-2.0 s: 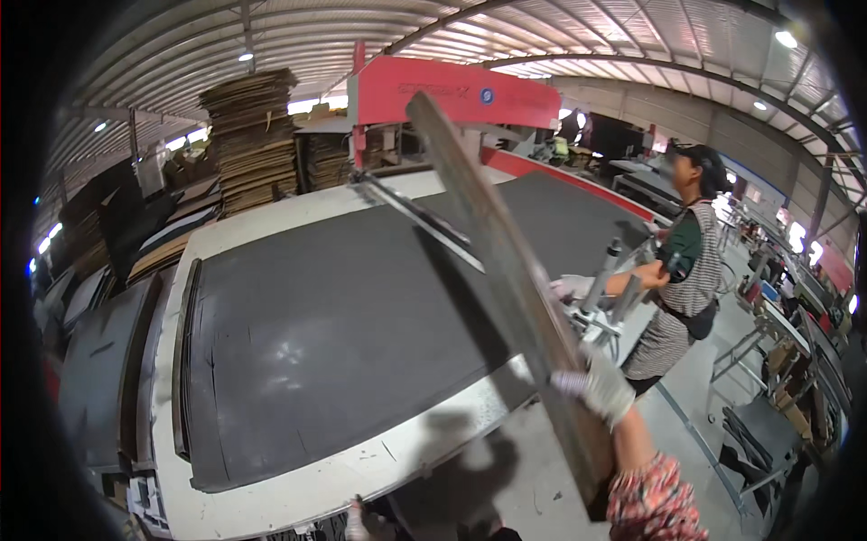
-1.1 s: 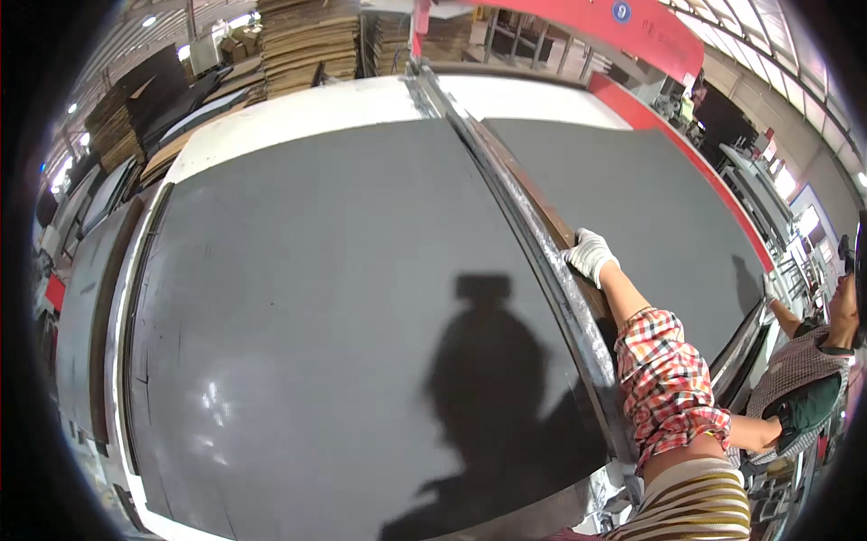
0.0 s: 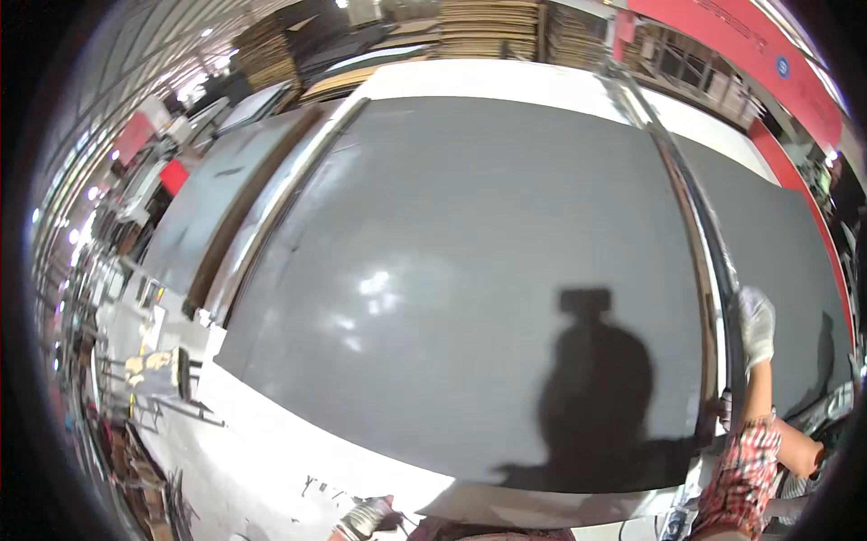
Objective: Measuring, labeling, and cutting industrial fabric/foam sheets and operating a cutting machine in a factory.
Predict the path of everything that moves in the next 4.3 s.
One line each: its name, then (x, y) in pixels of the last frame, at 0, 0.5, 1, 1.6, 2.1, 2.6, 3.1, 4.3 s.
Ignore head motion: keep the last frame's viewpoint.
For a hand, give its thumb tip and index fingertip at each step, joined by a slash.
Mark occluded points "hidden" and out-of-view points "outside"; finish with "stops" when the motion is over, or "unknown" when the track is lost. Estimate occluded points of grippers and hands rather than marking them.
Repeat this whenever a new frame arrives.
long rusty metal bar: (702, 270) (702, 246) (701, 235) (647, 205) (514, 204) (375, 200) (310, 200) (427, 226)
stack of dark gray foam sheets: (481, 270) (455, 255) (441, 227) (405, 205) (326, 227) (255, 213) (226, 218) (182, 229)
left hand: (405, 512)/(404, 491) (246, 294)/(224, 286) (247, 293)/(228, 291) (213, 317)/(198, 309) (258, 413)/(235, 395) (261, 410)/(241, 389) (262, 414)/(244, 395) (267, 400)/(248, 384)
right hand: (742, 292)/(737, 302) (709, 319)/(726, 328) (713, 315)/(715, 316) (656, 268)/(661, 255) (492, 220)/(505, 206) (339, 198)/(362, 192) (276, 192)/(307, 190) (519, 370)/(529, 365)

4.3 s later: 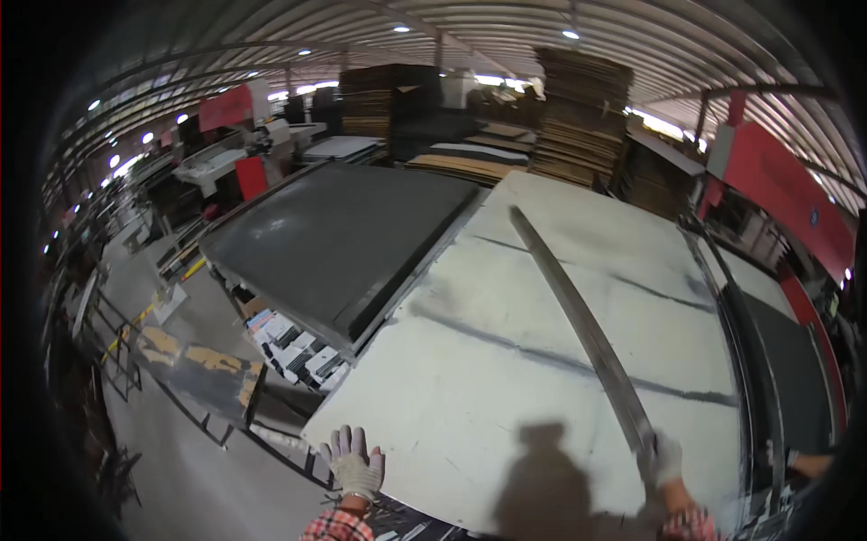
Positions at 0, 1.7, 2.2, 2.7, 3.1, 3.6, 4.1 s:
left hand: (381, 455)/(360, 433) outside (168, 528)/(173, 531) (103, 425)/(107, 429) unknown
right hand: (648, 443)/(653, 440) (166, 420)/(173, 414) (115, 394)/(123, 391) (105, 359)/(110, 355) (85, 356)/(86, 355) (82, 335)/(84, 333) (58, 334)/(60, 335)

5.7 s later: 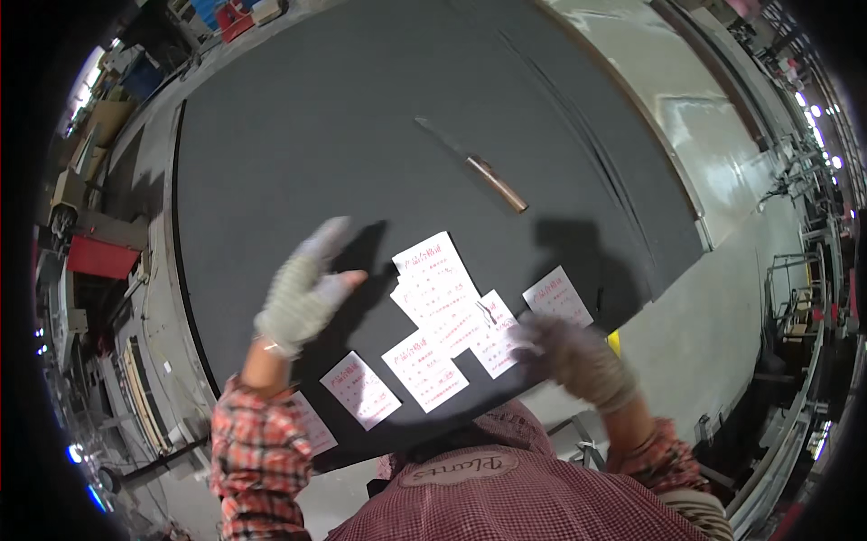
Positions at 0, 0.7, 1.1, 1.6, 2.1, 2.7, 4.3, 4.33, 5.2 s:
stack of paper labels: (436, 284) (444, 308) (535, 381) (676, 315) (681, 320) (684, 314) (675, 326) (678, 326) (688, 322)
white label with red print: hidden hidden hidden (610, 269) (585, 266) (529, 204) (612, 285) stops
white label with red print: hidden hidden hidden hidden hidden hidden (629, 242) (625, 240) (648, 253)
left hand: (346, 275)/(332, 225) (430, 296)/(427, 278) (518, 338)/(511, 346) (583, 251)/(580, 247) (561, 246)/(562, 233) (496, 188)/(491, 182) (610, 228)/(610, 215) (604, 218)/(607, 200) (657, 203)/(658, 182)
right hand: (564, 318)/(539, 310) (469, 341)/(462, 333) (546, 393)/(543, 368) (689, 321)/(681, 312) (692, 322)/(680, 315) (692, 316)/(683, 309) (678, 329)/(665, 320) (679, 329)/(667, 321) (688, 329)/(678, 321)

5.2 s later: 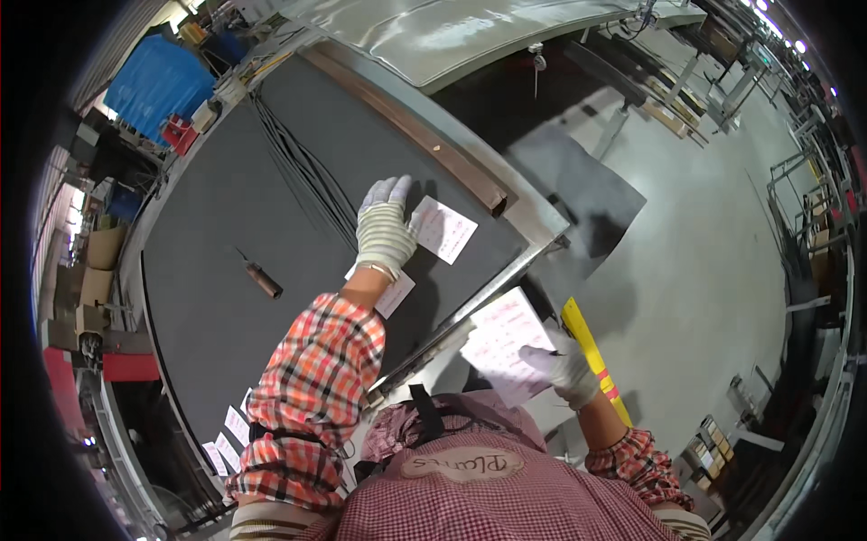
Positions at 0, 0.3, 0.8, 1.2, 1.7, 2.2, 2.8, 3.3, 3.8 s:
stack of paper labels: (509, 346) (512, 389) (347, 436) (338, 413) (359, 377) (350, 381) stops
left hand: (421, 214)/(414, 190) (498, 406)/(506, 394) (344, 440)/(342, 431) (329, 426)/(331, 422) (368, 375)/(367, 374) (387, 537)/(397, 540) outside outside (361, 508)/(365, 503)
right hand: (527, 351)/(522, 340) (510, 410)/(526, 378) (423, 476)/(435, 464) (488, 511)/(504, 501) outside outside outside outside outside

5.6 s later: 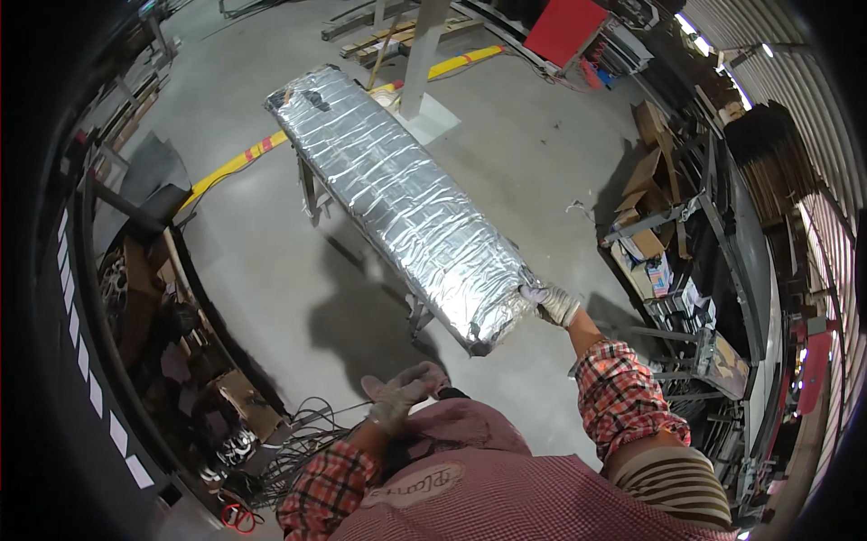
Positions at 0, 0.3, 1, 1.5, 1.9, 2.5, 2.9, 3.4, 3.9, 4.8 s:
foil-wrapped bench: (400, 203) (373, 223) (255, 305) (241, 324) (240, 339) (228, 378) (207, 396) (148, 313) stops
left hand: (429, 383)/(425, 369) (422, 388)/(419, 371) (291, 426)/(301, 405) (245, 450)/(254, 440) (215, 441)/(224, 434) (204, 500)/(202, 523) (168, 485)/(154, 498) (173, 440)/(143, 456) (180, 447)/(150, 457) (150, 453)/(133, 462)
right hand: (525, 288)/(513, 281) (479, 380)/(463, 360) (247, 337)/(238, 319) (238, 280)/(257, 259) (255, 285)/(277, 269) (182, 353)/(189, 349) (194, 393)/(202, 385) (145, 432)/(160, 426) (149, 435)/(163, 421) (113, 313)/(118, 302)

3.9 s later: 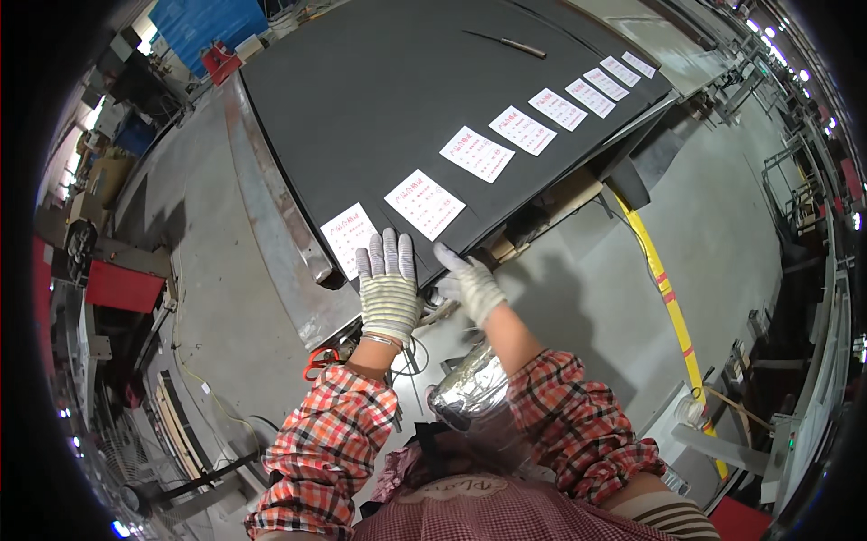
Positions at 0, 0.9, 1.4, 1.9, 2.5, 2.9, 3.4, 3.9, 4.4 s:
wooden-handled knife: (507, 43) (507, 43) (507, 51) (513, 66) (485, 306) (473, 311) (445, 273) (457, 301) (445, 294)
left hand: (420, 293)/(403, 236) (417, 258)/(394, 204) (418, 242)/(414, 198) (424, 233)/(413, 195) (397, 238)/(390, 198) unknown
right hand: (440, 255)/(449, 256) (590, 213)/(593, 210) (532, 63)/(542, 58) (532, 97)/(539, 98) (515, 342)/(515, 304) (502, 342)/(499, 303) (448, 293)/(454, 268) (462, 316)/(475, 286) (460, 322)/(468, 290)

